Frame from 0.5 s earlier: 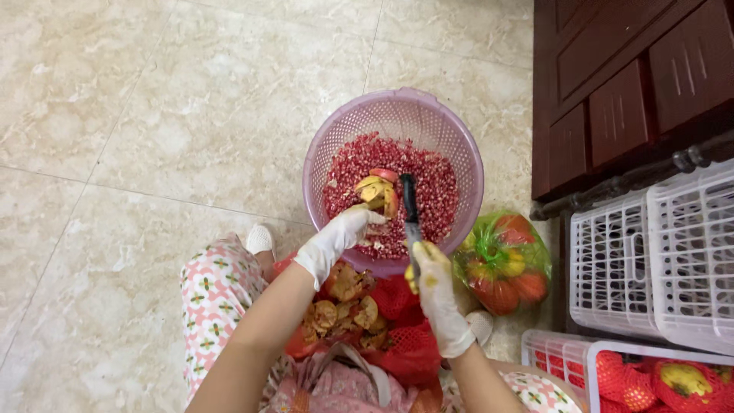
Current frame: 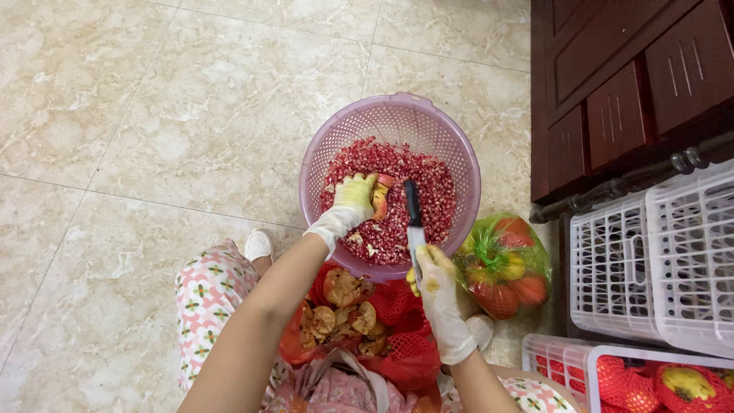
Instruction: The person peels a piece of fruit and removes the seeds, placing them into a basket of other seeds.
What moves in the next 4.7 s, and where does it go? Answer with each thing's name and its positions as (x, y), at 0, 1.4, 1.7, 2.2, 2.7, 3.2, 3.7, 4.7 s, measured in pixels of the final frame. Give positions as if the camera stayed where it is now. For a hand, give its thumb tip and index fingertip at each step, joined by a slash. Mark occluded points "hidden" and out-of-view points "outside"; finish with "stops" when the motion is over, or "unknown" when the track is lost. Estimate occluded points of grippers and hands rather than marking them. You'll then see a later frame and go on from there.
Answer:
black-handled knife: (414, 228) (511, 246) (500, 247) (477, 239) (422, 240) (407, 244) (440, 230) (441, 218)
large yellowish pomegranate rind: (376, 200) (363, 315) stops
small red pomegranate piece: (385, 180) (385, 180) (385, 180) (379, 184) (389, 222) (402, 209) (406, 203) (418, 220)
left hand: (372, 203)/(375, 171) (363, 293)/(364, 286) (370, 229)/(379, 222) (383, 190)/(379, 175) (373, 200)/(393, 210) (399, 187)/(410, 197) (393, 198)/(402, 191) (409, 207)/(413, 207)
right hand: (421, 246)/(414, 248) (464, 245)/(461, 240) (453, 251)/(458, 245) (442, 258)/(444, 249) (411, 265)/(409, 261) (409, 258)/(406, 258) (418, 255)/(414, 252) (423, 230)/(425, 230)

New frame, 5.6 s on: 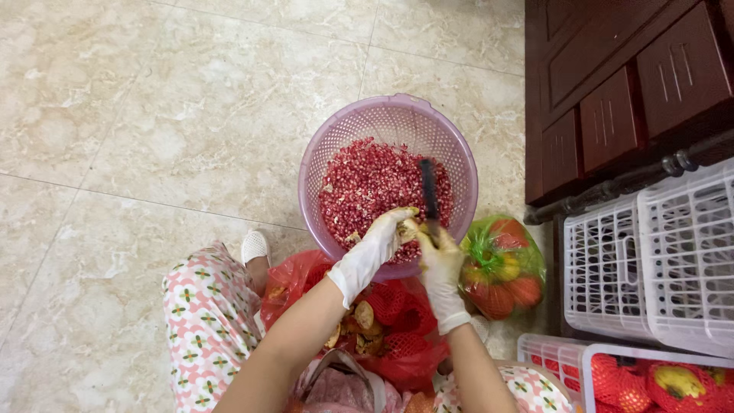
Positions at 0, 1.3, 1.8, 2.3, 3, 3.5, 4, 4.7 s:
black-handled knife: (432, 217) (451, 247) (454, 245) (447, 245) (487, 286) (437, 282) (449, 292) (444, 296)
left hand: (411, 213)/(416, 210) (366, 226)/(370, 224) (372, 196)/(374, 195) (376, 250)/(380, 247) (378, 253)/(379, 258) (379, 201)/(379, 195) (343, 182)/(344, 183) (346, 197)/(345, 198)
right hand: (420, 231)/(427, 224) (430, 273)/(429, 265) (435, 270)/(430, 264) (432, 269)/(429, 264) (466, 264)/(464, 246) (435, 285)/(434, 252) (441, 280)/(438, 255) (434, 283)/(429, 262)

